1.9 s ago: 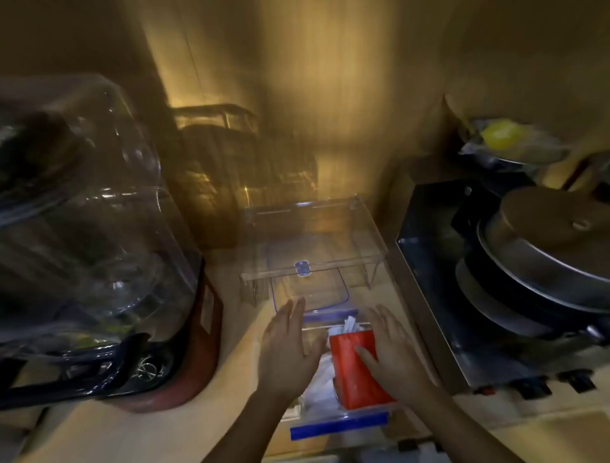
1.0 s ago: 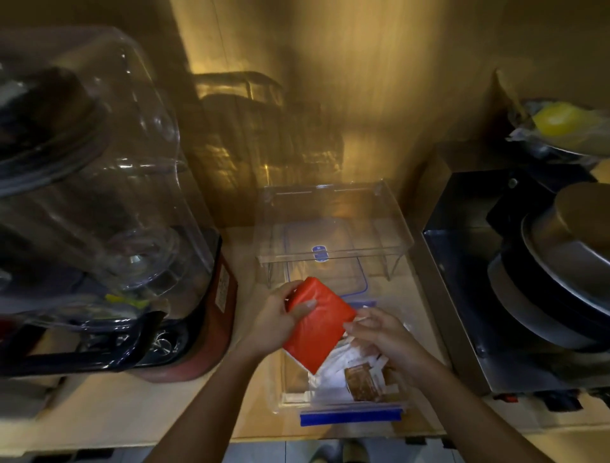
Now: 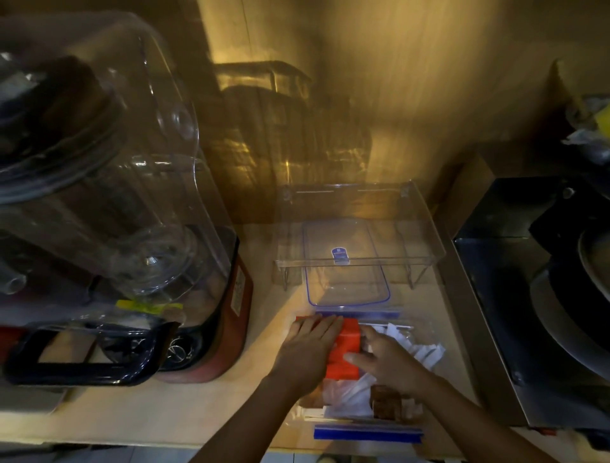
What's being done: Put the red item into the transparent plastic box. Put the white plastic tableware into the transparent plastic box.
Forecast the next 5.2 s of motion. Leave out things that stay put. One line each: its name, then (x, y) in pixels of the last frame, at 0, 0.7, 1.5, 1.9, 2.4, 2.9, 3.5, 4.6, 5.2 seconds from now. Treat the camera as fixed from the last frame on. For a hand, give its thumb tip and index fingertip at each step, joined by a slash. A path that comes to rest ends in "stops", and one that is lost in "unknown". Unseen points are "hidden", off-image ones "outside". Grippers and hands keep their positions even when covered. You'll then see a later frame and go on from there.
red flat packet: (341, 349) (339, 354) (335, 356) (337, 360) (340, 362) (337, 367) stops
bunch of white wrapped plastic tableware: (367, 380) (373, 383) (365, 389) (362, 391) (369, 385) (378, 372) (358, 358) (330, 377) (356, 377)
left hand: (345, 351)/(341, 310) (334, 379)/(339, 323) (325, 385)/(340, 342) (329, 383)/(339, 339) (335, 379)/(340, 338) (388, 364)/(389, 348) (373, 359)/(376, 345) (344, 359)/(335, 352) (373, 381)/(374, 359)
right hand: (342, 353)/(343, 336) (347, 342)/(350, 354) (371, 359)/(359, 355) (414, 403)/(402, 383) (401, 354)/(388, 343) (377, 339)/(370, 333) (396, 343)/(383, 318) (385, 370)/(374, 350) (402, 376)/(393, 370)

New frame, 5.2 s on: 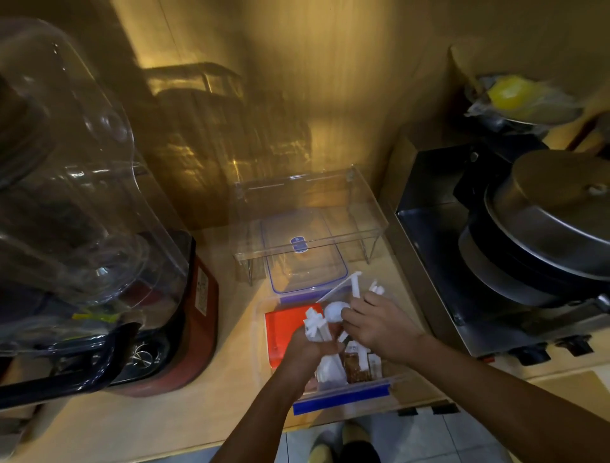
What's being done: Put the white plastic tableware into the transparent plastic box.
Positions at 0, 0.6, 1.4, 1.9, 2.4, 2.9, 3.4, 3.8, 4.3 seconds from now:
bunch of white wrapped plastic tableware: (323, 347) (318, 346) (272, 337) (265, 335) (274, 330) (273, 327) (270, 330) (259, 337) (292, 348)
left hand: (340, 348)/(339, 329) (337, 349)/(341, 339) (292, 331)/(284, 332) (282, 337)/(286, 339) (302, 335)/(297, 321) (289, 339)/(291, 338) (286, 335)/(284, 326) (283, 336)/(284, 335) (325, 355)/(316, 338)
right hand: (366, 340)/(357, 336) (340, 354)/(316, 326) (311, 294)/(309, 295) (252, 303)/(251, 302) (293, 285)/(292, 294) (313, 327)/(313, 329) (330, 362)/(331, 356) (322, 364)/(340, 363) (305, 363)/(298, 360)

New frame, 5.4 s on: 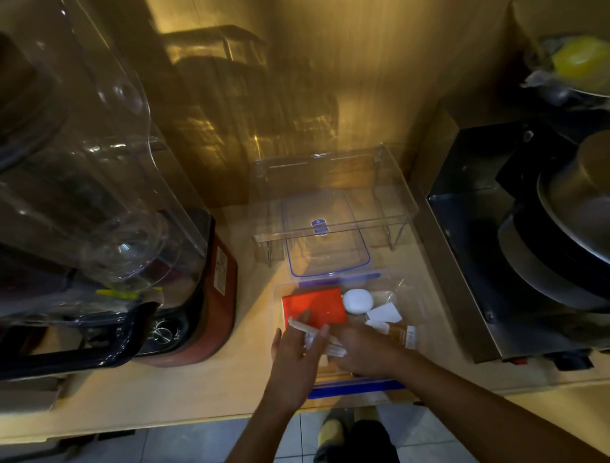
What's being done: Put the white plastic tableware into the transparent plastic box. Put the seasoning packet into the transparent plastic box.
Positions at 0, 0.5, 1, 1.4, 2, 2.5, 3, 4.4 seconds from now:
bunch of white wrapped plastic tableware: (318, 341) (330, 358) (346, 360) (353, 362) (363, 368) (363, 367) (358, 367) (353, 365)
brown and white seasoning packets: (400, 335) (400, 335) (400, 335) (388, 328) (374, 319) (365, 313) (370, 306) (370, 306)
left hand: (325, 326)/(318, 302) (327, 346)/(326, 339) (303, 366)/(315, 345) (342, 367)/(342, 341) (343, 389)/(345, 349) (346, 391)/(346, 353) (350, 393)/(344, 349) (344, 389)/(343, 347)
right hand: (331, 355)/(316, 337) (332, 363)/(318, 346) (365, 304)/(363, 304) (372, 344)/(369, 350) (363, 346)/(364, 349) (372, 302)/(369, 296) (377, 356)/(372, 351) (365, 354)/(368, 358)

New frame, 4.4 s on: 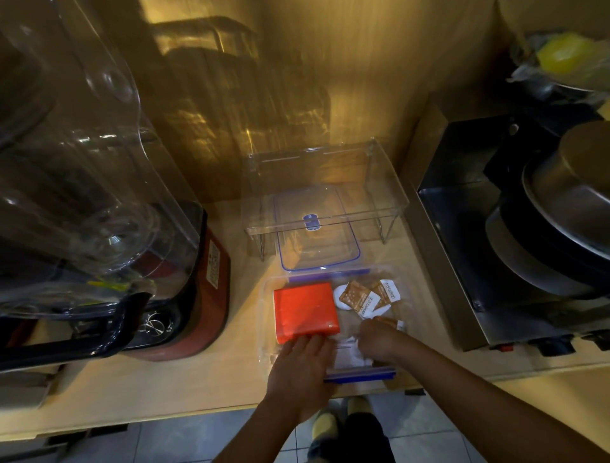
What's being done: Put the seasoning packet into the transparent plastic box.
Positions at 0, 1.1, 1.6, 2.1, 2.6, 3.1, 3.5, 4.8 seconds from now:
brown and white seasoning packets: (362, 298) (355, 296) (354, 316) (332, 306) (320, 309) (341, 281) (340, 303) (332, 324)
left hand: (337, 378)/(336, 338) (334, 381)/(336, 352) (342, 308)/(337, 276) (327, 300)/(337, 293) (308, 295)/(317, 299) (324, 285)/(333, 282) (330, 295)/(329, 300) (325, 308)/(326, 315)
right hand: (357, 345)/(360, 349) (362, 295)/(366, 286) (353, 306)/(348, 304) (374, 311)/(367, 303) (369, 305)/(362, 308) (358, 291)/(356, 289) (356, 289)/(361, 274) (369, 300)/(361, 280)

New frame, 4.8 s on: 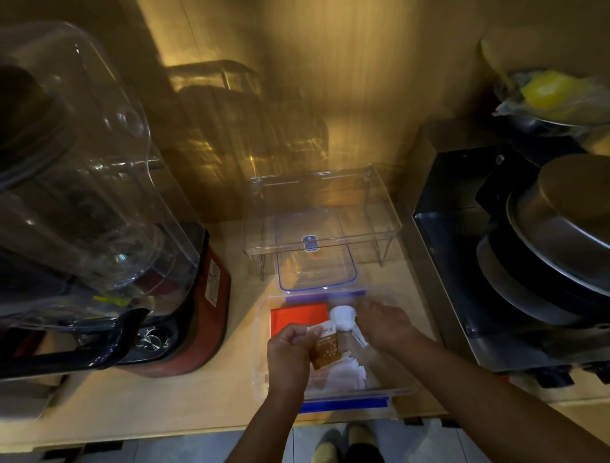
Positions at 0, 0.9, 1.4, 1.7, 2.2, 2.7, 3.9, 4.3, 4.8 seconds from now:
brown and white seasoning packets: (324, 346) (333, 341) (333, 359) (342, 361) (338, 359) (347, 359) hidden (380, 368) (380, 368)
left hand: (317, 329)/(318, 336) (322, 318)/(323, 325) (327, 328)/(327, 337) (343, 340)/(345, 342) (324, 332)/(333, 343) (330, 333)/(341, 338) (389, 377)/(396, 378) (353, 341)/(362, 342) (347, 342)/(349, 311)
right hand: (364, 322)/(357, 302) (338, 334)/(342, 333) (328, 341)/(328, 331) (334, 341)/(344, 339) (344, 341)/(349, 341) (348, 338)/(339, 328) (375, 343)/(383, 346) (379, 337)/(370, 328) (372, 330)/(368, 323)

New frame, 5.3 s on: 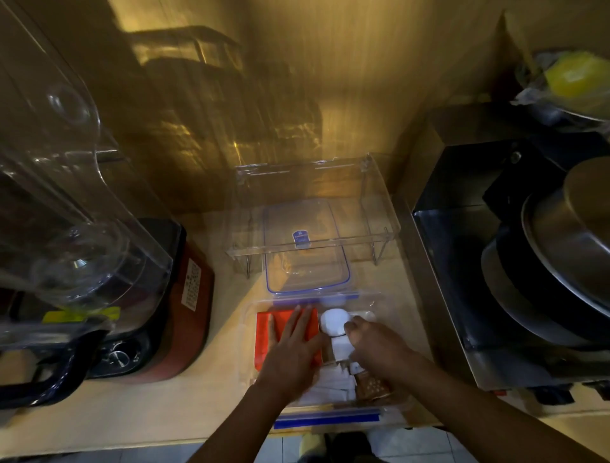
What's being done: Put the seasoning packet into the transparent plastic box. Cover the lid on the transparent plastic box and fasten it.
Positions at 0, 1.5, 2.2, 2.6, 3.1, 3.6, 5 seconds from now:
clear lid with blue rim: (304, 243) (303, 244) (304, 238) (326, 288) (339, 329) (322, 332) (324, 342)
left hand: (321, 360)/(333, 325) (279, 267)/(269, 258) (278, 259)/(269, 271) (264, 276)/(271, 279) (255, 335)/(243, 346) (251, 361)/(227, 373) (258, 362)/(232, 332)
right hand: (355, 349)/(347, 327) (345, 263)/(348, 260) (346, 253)/(344, 251) (389, 286)/(385, 276) (403, 306)/(399, 288) (364, 300)/(381, 272) (372, 320)/(389, 288)

